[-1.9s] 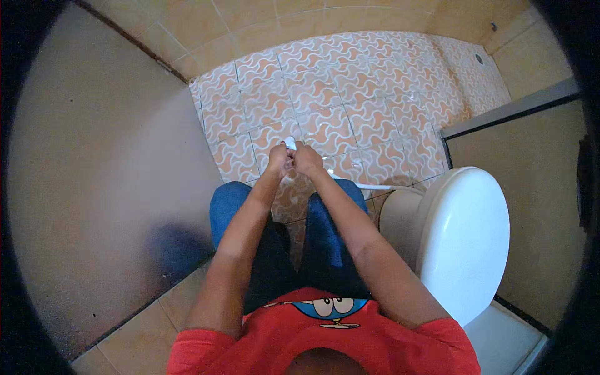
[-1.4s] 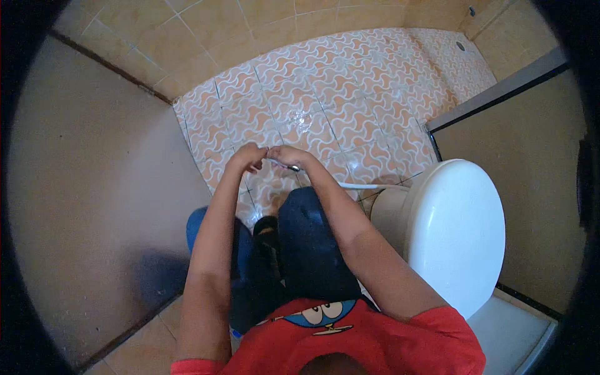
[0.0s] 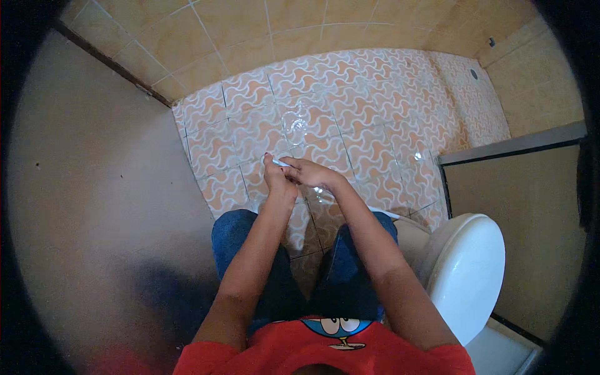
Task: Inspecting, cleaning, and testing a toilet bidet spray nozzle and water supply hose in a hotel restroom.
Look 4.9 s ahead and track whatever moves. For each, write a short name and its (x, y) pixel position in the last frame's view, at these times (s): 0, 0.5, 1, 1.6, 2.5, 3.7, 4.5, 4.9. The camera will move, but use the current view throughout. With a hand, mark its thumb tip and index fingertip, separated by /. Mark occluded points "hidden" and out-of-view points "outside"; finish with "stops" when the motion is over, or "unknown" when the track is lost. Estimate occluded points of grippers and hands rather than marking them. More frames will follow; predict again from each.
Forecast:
white bidet sprayer with hose: (281, 164) (294, 146) (291, 148) (258, 151) (266, 141) (281, 130) (286, 125) (299, 127)
left hand: (265, 152)/(282, 155) (283, 136)/(293, 140) (278, 138)/(292, 142) (255, 143)/(261, 144) (254, 128)/(265, 132) (268, 121)/(283, 122) (272, 118)/(291, 120) (284, 117)/(304, 124)
right hand: (282, 169)/(279, 162) (296, 156)/(298, 144) (296, 156)/(295, 144) (276, 159)/(267, 149) (269, 156)/(269, 137) (284, 146)/(289, 126) (285, 143)/(296, 119) (298, 141)/(311, 124)

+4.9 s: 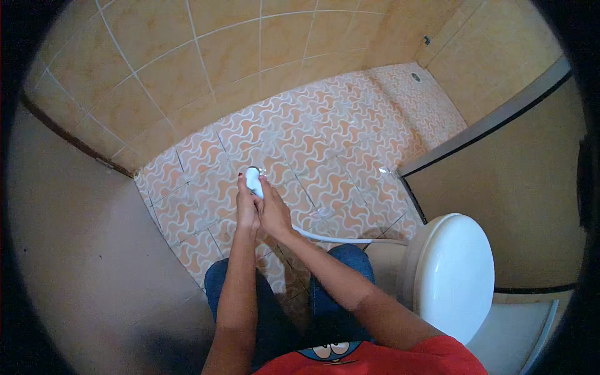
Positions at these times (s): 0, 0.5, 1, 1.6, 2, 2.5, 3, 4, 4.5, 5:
white bidet sprayer with hose: (255, 183) (261, 181) (251, 177) (249, 179) (254, 177) (258, 174) (266, 168) (273, 165) (252, 185) (267, 178)
left hand: (240, 176)/(260, 178) (245, 173)/(269, 178) (233, 174)/(261, 170) (233, 176)/(256, 175) (236, 174)/(260, 172) (242, 171)/(268, 168) (255, 173)/(270, 179) (260, 171)/(275, 167) (240, 185)/(256, 197) (256, 179)/(266, 195)
right hand: (257, 197)/(266, 178) (260, 198)/(275, 176) (254, 197)/(267, 167) (254, 198)/(264, 172) (256, 196)/(269, 168) (259, 194)/(275, 166) (267, 187)/(282, 164) (273, 185)/(288, 164) (257, 199)/(258, 180) (269, 192)/(279, 177)

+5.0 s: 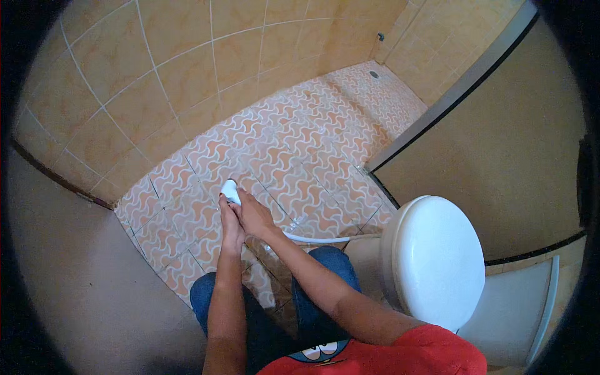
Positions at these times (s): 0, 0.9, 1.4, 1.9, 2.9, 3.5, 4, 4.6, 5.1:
white bidet sprayer with hose: (231, 192) (223, 195) (231, 189) (236, 186) (245, 201) (253, 195) (245, 198) (250, 190) (242, 204)
left hand: (221, 195)/(232, 208) (212, 197)/(231, 197) (220, 190)/(231, 206) (226, 188)/(236, 203) (238, 199)/(247, 211) (246, 197)/(256, 210) (237, 196)/(250, 212) (242, 192)/(253, 204) (234, 199)/(246, 202)
right hand: (234, 205)/(243, 189) (228, 209)/(233, 190) (234, 202)/(244, 185) (239, 200)/(249, 183) (245, 207)/(252, 205) (255, 206)/(264, 199) (247, 206)/(253, 201) (252, 200)/(258, 189) (245, 208)/(242, 196)

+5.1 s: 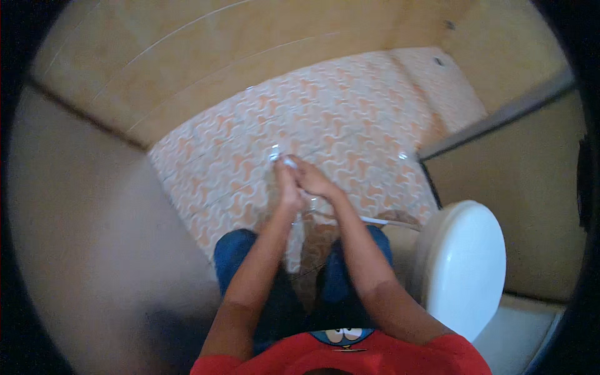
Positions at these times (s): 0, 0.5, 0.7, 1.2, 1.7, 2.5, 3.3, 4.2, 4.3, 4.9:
white bidet sprayer with hose: (288, 163) (267, 156) (269, 152) (257, 154) (263, 151) (285, 138) (299, 136) (298, 157) (300, 158) (322, 156)
left hand: (281, 156)/(293, 162) (268, 150)/(272, 153) (272, 149)/(273, 151) (259, 157)/(268, 155) (248, 153)/(266, 150) (278, 142)/(285, 146) (290, 140)/(298, 144) (292, 151)/(292, 158) (293, 154)/(296, 161) (315, 155)/(321, 163)
right hand: (291, 168)/(290, 155) (286, 155)/(280, 170) (290, 153)/(281, 167) (276, 160)/(268, 161) (267, 164)/(266, 149) (286, 155)/(298, 138) (299, 152)/(314, 136) (297, 161)/(300, 158) (299, 164)/(304, 161) (321, 166)/(333, 158)

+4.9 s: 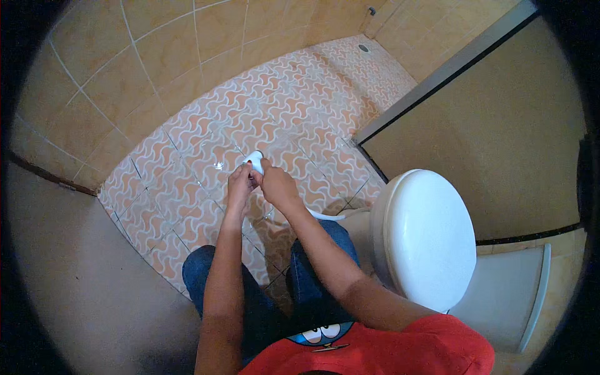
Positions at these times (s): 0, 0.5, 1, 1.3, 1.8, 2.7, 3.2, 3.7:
white bidet sprayer with hose: (255, 162) (246, 172) (209, 177) (208, 176) (198, 173) (216, 157) (225, 148) (230, 146)
left hand: (249, 163)/(256, 169) (240, 167)/(245, 176) (211, 173)/(198, 181) (210, 173)/(197, 182) (202, 169)/(188, 178) (212, 159)/(206, 154) (219, 157)/(221, 147) (225, 156)/(225, 145)
right hand: (256, 172)/(266, 162) (247, 177)/(251, 170) (218, 186)/(212, 175) (217, 188)/(212, 177) (209, 185)/(204, 174) (220, 172)/(227, 154) (226, 165)/(238, 145) (232, 163)/(243, 142)

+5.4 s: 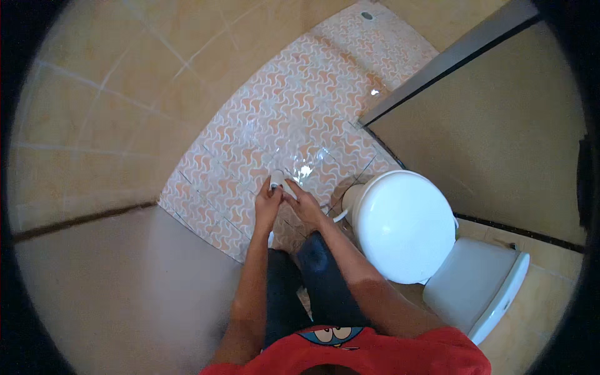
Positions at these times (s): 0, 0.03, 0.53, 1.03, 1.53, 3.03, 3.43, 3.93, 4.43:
white bidet sprayer with hose: (279, 182) (280, 178) (299, 115) (304, 82) (375, 138) (559, 208) (563, 248) (551, 248) (528, 248)
left hand: (278, 186)/(271, 176) (280, 185)/(273, 174) (299, 130)/(288, 110) (306, 88)/(300, 78) (378, 146)/(378, 125) (566, 203)/(560, 214) (564, 250)/(563, 242) (548, 252)/(553, 248) (525, 250)/(533, 248)
right hand: (284, 195)/(287, 178) (286, 194)/(289, 176) (303, 138)/(314, 117) (305, 102)/(317, 90) (360, 151)/(368, 150) (564, 211)/(558, 211) (558, 237)/(560, 243) (516, 282)/(518, 283) (497, 292)/(503, 295)

